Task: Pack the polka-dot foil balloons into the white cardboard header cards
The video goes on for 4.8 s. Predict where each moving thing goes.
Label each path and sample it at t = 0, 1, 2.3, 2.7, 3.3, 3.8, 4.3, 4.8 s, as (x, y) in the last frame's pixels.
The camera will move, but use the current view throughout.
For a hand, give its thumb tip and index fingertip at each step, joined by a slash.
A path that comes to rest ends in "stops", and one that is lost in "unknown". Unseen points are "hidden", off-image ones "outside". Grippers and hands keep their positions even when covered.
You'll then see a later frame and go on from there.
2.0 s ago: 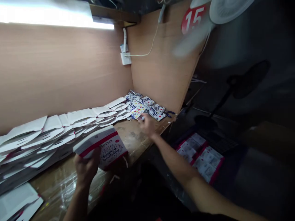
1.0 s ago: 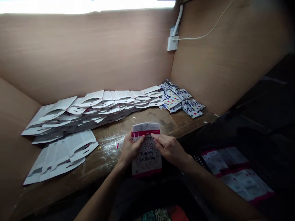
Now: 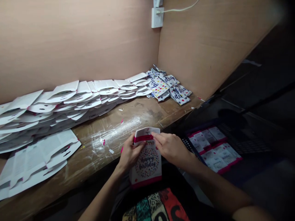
stack of white and pink header cards: (146, 158) (147, 154) (88, 192) (110, 188) (122, 180) (135, 121) (140, 131) (140, 131)
blue-handled snips: hidden (200, 100) (194, 100) stops
left hand: (146, 142)/(145, 136) (139, 135)/(136, 130) (120, 155)/(119, 145) unknown
right hand: (155, 140)/(151, 136) (181, 95)/(180, 94) (165, 153)/(167, 153) (134, 149)/(137, 150) (142, 149)/(137, 139) (145, 118)/(146, 118) (146, 119)/(148, 114) (139, 126)/(137, 123)

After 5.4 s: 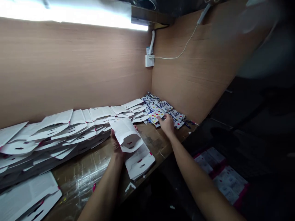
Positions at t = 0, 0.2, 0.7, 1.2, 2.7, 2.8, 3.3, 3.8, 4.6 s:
white cardboard header card: (126, 134) (123, 133) (123, 133) (120, 138) (157, 142) (151, 142) (133, 137) (118, 150) (45, 198)
folded polka-dot foil balloon: (158, 116) (156, 115) (156, 128) (151, 139) (176, 152) (179, 143) (140, 156) hidden hidden
left hand: (113, 129)/(130, 124) (110, 130)/(129, 124) (110, 130)/(129, 124) (104, 133)/(131, 129) (148, 130)/(159, 135) (141, 130)/(154, 132) (125, 133)/(140, 129) (111, 152)/(130, 143) (53, 205)/(50, 191)
right hand: (157, 117)/(159, 117) (155, 108)/(158, 107) (158, 127)/(158, 122) (159, 135)/(158, 130) (174, 152)/(173, 148) (176, 152)/(175, 146) (144, 161)/(135, 154) (113, 191)/(118, 173) (140, 165)/(143, 151)

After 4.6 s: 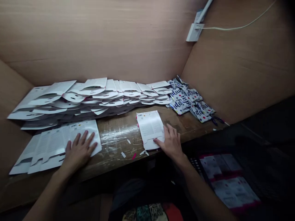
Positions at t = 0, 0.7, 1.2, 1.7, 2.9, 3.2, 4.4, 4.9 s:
white cardboard header card: (150, 128) (151, 130) (156, 122) (156, 108) (151, 109) (155, 112) (151, 107) (152, 108)
folded polka-dot foil balloon: hidden hidden (207, 108) (207, 108) (200, 124) (180, 117) (158, 121) (157, 117)
left hand: (90, 143)/(88, 134) (144, 127)/(146, 123) (143, 112)/(165, 111) (146, 96)/(161, 96) (140, 98)/(156, 99) (144, 100)/(158, 102) (147, 100)/(158, 103) (145, 102)/(157, 103)
right hand: (155, 139)/(160, 129) (169, 133)/(168, 133) (171, 132)/(168, 132) (196, 115)/(201, 111) (206, 133)/(203, 132) (184, 128)/(180, 129) (164, 128)/(158, 119) (157, 129)/(155, 119)

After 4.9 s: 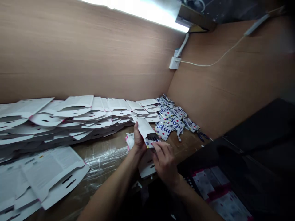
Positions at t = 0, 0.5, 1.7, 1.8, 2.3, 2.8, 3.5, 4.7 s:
white cardboard header card: (144, 128) (126, 108) hidden hidden hidden hidden hidden hidden
white cardboard header card: hidden hidden (146, 131) (145, 131) (144, 130) (144, 129) (137, 127) (145, 118)
left hand: (137, 122)/(150, 124) (138, 129)/(134, 126) (134, 120)/(153, 122) (134, 120)/(152, 122) (129, 118)/(150, 119) (133, 119)/(149, 120) (125, 117)/(139, 116) (135, 119)/(148, 120)
right hand: (151, 153)/(149, 142) (125, 116)/(127, 114) (157, 140)/(157, 133) (158, 139)/(156, 134) (177, 119)/(184, 121) (153, 137)/(154, 132) (161, 126)/(164, 125) (145, 134)/(144, 133)

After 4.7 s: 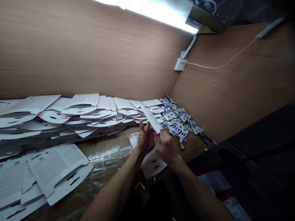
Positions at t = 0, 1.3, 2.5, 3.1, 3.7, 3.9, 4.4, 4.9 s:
white cardboard header card: hidden (167, 134) (150, 128) (154, 131) (150, 124) (152, 128) (152, 129) (117, 105)
folded polka-dot foil balloon: (178, 130) (178, 130) hidden (178, 138) (157, 149) (154, 143) hidden hidden
left hand: (141, 119)/(153, 121) (152, 124)/(154, 123) (141, 119)/(152, 118) (144, 122)/(156, 122) (143, 120)/(156, 123) (146, 122)/(159, 125) (147, 125)/(158, 128) (141, 122)/(139, 123)
right hand: (150, 134)/(149, 134) (177, 141)/(177, 142) unknown

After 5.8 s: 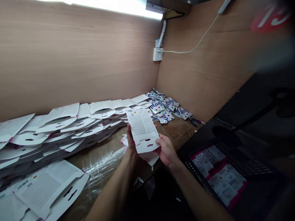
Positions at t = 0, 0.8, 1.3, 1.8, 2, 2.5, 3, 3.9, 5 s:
white cardboard header card: (143, 130) (135, 127) (141, 127) (139, 124) (138, 125) (112, 104) (116, 106) hidden hidden
white cardboard header card: hidden hidden hidden hidden hidden (146, 148) (147, 143) (141, 129) (135, 127)
folded polka-dot foil balloon: (165, 117) (167, 118) (151, 141) (148, 142) (146, 137) hidden hidden hidden hidden
left hand: (130, 124)/(148, 120) (122, 120)/(134, 115) (130, 122)/(146, 121) (130, 120)/(144, 120) (131, 121)/(143, 121) (124, 122)/(130, 121) (127, 123)/(129, 125) (127, 123)/(146, 120) (126, 121)/(133, 118)
right hand: (154, 139)/(152, 135) (167, 116)/(171, 116) (163, 148)/(158, 145) (156, 143)/(150, 142) (151, 140)/(146, 135) (119, 119)/(116, 115) (159, 144)/(160, 140) (156, 134)/(155, 141) (163, 105)/(164, 108)

